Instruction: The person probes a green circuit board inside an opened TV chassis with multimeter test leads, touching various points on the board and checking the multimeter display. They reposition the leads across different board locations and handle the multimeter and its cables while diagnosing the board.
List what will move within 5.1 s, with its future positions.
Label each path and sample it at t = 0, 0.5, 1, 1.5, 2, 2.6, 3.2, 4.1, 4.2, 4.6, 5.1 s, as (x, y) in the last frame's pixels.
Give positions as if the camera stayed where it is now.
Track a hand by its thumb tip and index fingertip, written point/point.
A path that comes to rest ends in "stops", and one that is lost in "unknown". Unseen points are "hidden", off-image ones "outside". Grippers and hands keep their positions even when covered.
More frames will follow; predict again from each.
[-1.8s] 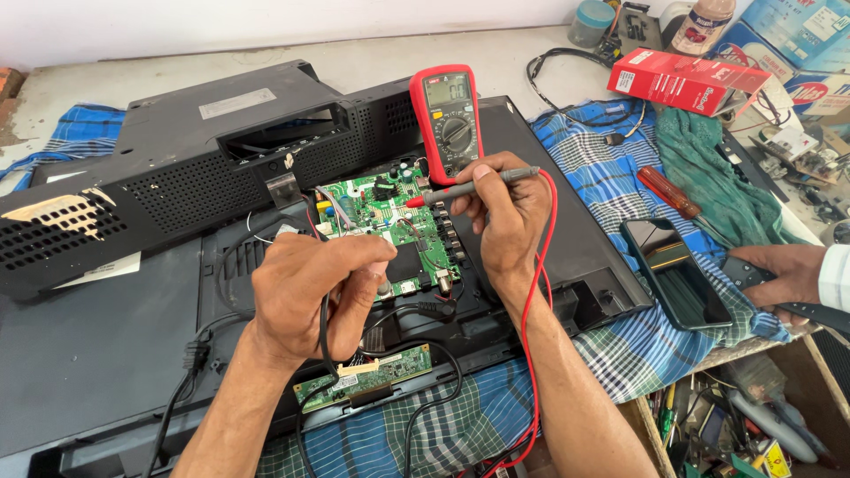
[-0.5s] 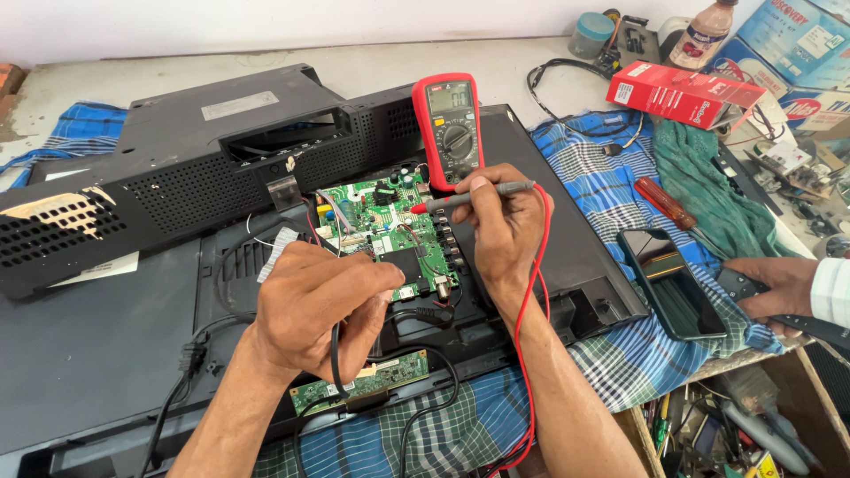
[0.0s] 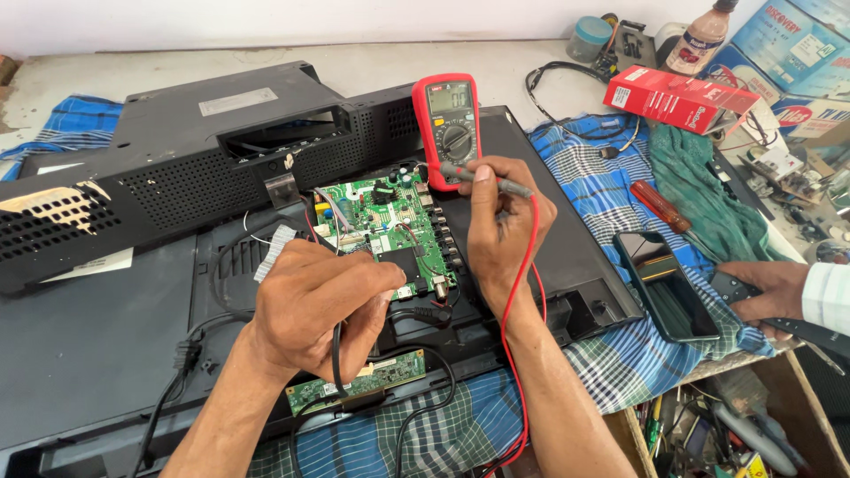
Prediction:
red test lead with probe: (489, 181) (466, 190) (472, 190) (495, 193) (465, 201) (458, 213) (447, 227) (479, 187) (460, 194) (463, 202) (460, 204)
right hand: (483, 167)/(473, 169) (462, 177)/(455, 180) (468, 176)/(459, 181) (490, 191)/(494, 177) (467, 193)/(454, 193) (459, 200)/(447, 207) (440, 219)/(433, 227) (478, 176)/(466, 179) (461, 184)/(453, 190) (461, 191)/(451, 203) (451, 194)/(447, 204)

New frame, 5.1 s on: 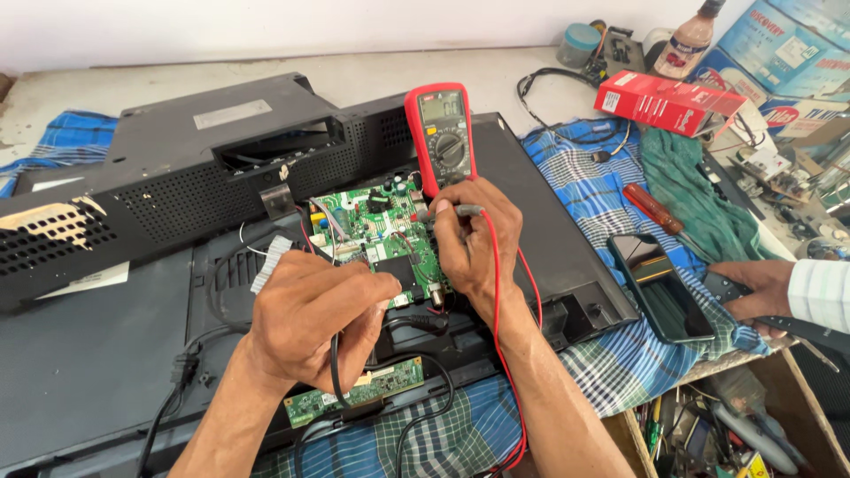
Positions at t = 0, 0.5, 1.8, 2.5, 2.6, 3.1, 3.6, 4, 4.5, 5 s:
red test lead with probe: (454, 211) (449, 211) (542, 252) (521, 293) stops
black test lead with probe: (335, 348) (339, 347) (346, 291) outside hidden hidden hidden hidden hidden hidden
left hand: (372, 296)/(387, 282) (375, 299)/(391, 284) (388, 239)/(393, 242) outside outside outside outside outside/(410, 380) outside/(486, 469) outside/(464, 468)
right hand: (445, 202)/(441, 211) (445, 200)/(439, 210) (540, 221)/(533, 189) (440, 432)/(460, 358) (441, 370)/(435, 299) (483, 200)/(453, 174) (476, 198)/(440, 174) (479, 193)/(441, 172) (484, 188)/(460, 169) (483, 193)/(450, 175)

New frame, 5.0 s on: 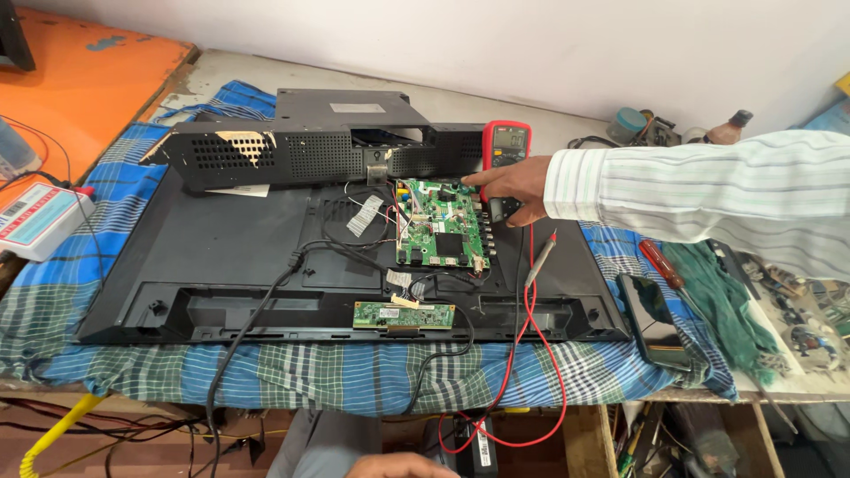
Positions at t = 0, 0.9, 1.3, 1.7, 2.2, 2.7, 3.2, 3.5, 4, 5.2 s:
red digital multimeter: (506, 153) (506, 153) (506, 170) (535, 195) stops
left hand: (408, 459)/(450, 457) (406, 246)/(421, 181) (455, 170)/(464, 140) (457, 183)/(468, 164) (441, 283)/(466, 254) (444, 299)/(453, 282) (440, 305)/(448, 297) (441, 303)/(446, 298) (450, 294)/(452, 289) (431, 207)/(431, 202)
right hand: (522, 226)/(496, 205) (510, 232)/(558, 194) (477, 206)/(544, 157) (512, 220)/(557, 191) (491, 203)/(488, 178) (473, 198)/(474, 192) (478, 194)/(475, 196) (480, 193)/(475, 196) (479, 193)/(475, 190) (465, 181)/(464, 179)

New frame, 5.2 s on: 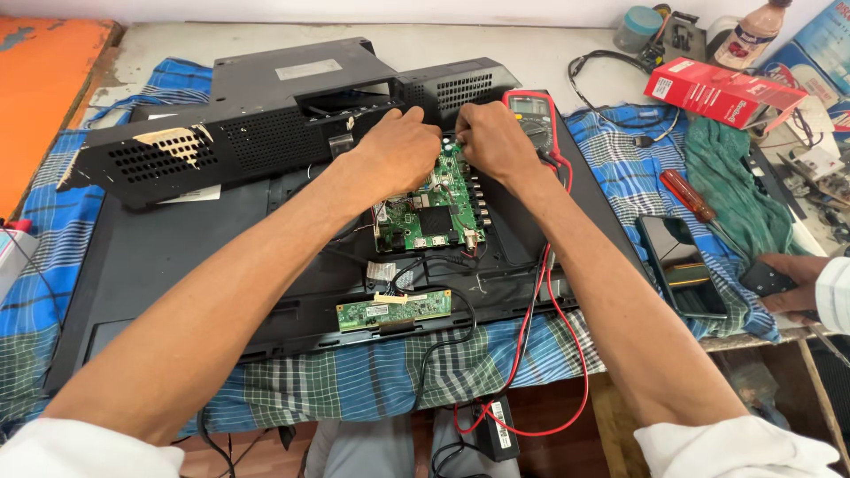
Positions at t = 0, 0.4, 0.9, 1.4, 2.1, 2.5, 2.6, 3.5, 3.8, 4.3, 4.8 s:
black test lead with probe: hidden hidden hidden hidden hidden (436, 399) (438, 396) (433, 403) (438, 403) (423, 434) (434, 457)
left hand: (421, 163)/(419, 158) (424, 169)/(421, 162) (426, 167)/(423, 162) (361, 143)/(417, 51) outside/(419, 445) (440, 402)/(422, 381) (448, 403)/(435, 371) (436, 421)/(437, 378) (445, 425)/(452, 382) (442, 441)/(438, 423) (433, 454)/(430, 430)
right hand: (453, 128)/(452, 125) (457, 129)/(455, 125) (463, 115)/(459, 117) (503, 110)/(514, 32) (535, 461)/(539, 453) (530, 444)/(537, 437) (530, 445)/(538, 438) (473, 463)/(474, 437) outside/(463, 469) (482, 452)/(486, 439) (483, 421)/(473, 415)

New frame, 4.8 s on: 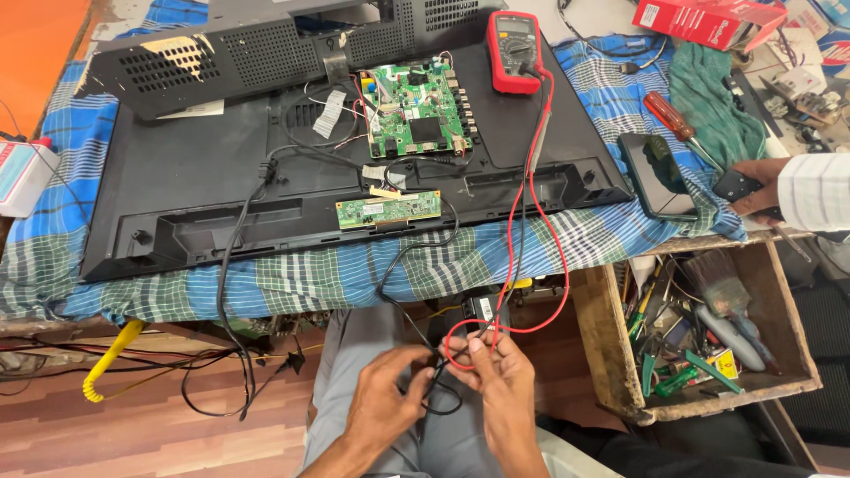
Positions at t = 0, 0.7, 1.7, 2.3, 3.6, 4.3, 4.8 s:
red digital multimeter: (515, 52) (515, 52) (515, 52) (515, 52) (483, 20) stops
red test lead with probe: (539, 141) (539, 141) (539, 131) (645, 201) (549, 87) (561, 83) (597, 70)
black test lead with probe: (432, 372) (467, 353) (412, 312) (450, 308) hidden hidden (449, 292)
left hand: (430, 370)/(428, 349) (457, 372)/(469, 319) (422, 322)/(409, 280) (434, 309)/(451, 261) (488, 287)/(489, 276) (615, 274)/(619, 252) (470, 304)/(460, 301)
right hand: (477, 342)/(467, 339) (542, 310)/(518, 299) (546, 189)/(532, 147) (639, 178)/(639, 168) (448, 62)/(519, 21) (495, 277)/(460, 250) (627, 214)/(578, 211)

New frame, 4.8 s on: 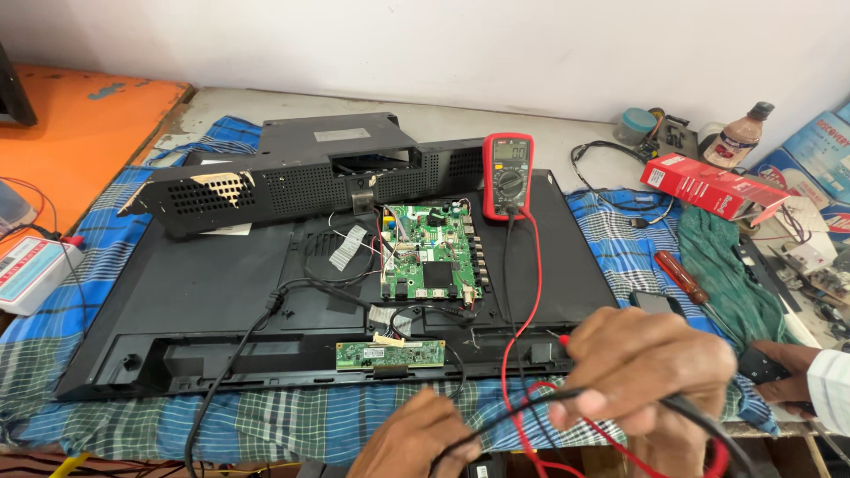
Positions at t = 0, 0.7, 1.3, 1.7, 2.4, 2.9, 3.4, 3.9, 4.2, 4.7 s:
red test lead with probe: (618, 358) (552, 436) (526, 414) (621, 375) (593, 311) (542, 216) (623, 272) (608, 430) outside (504, 467)
black test lead with probe: (449, 451) (350, 470) (390, 469) (160, 330) (299, 216) (444, 173) (392, 206) (407, 279) (411, 287) (346, 294)
left hand: (470, 455)/(459, 447) (280, 427)/(325, 423) outside/(425, 447) (180, 375)/(182, 334) (323, 204)/(325, 194) (459, 176)/(453, 167) (477, 209)/(467, 206) (435, 284)/(424, 276) (432, 289)/(423, 276) (375, 291)/(375, 289)
right hand: (647, 430)/(594, 406) outside/(453, 374) outside/(423, 433) (698, 392)/(641, 321) (584, 300)/(588, 290) (532, 197)/(531, 198) (589, 248)/(584, 233) (582, 402)/(578, 383) outside (477, 463)/(491, 450)

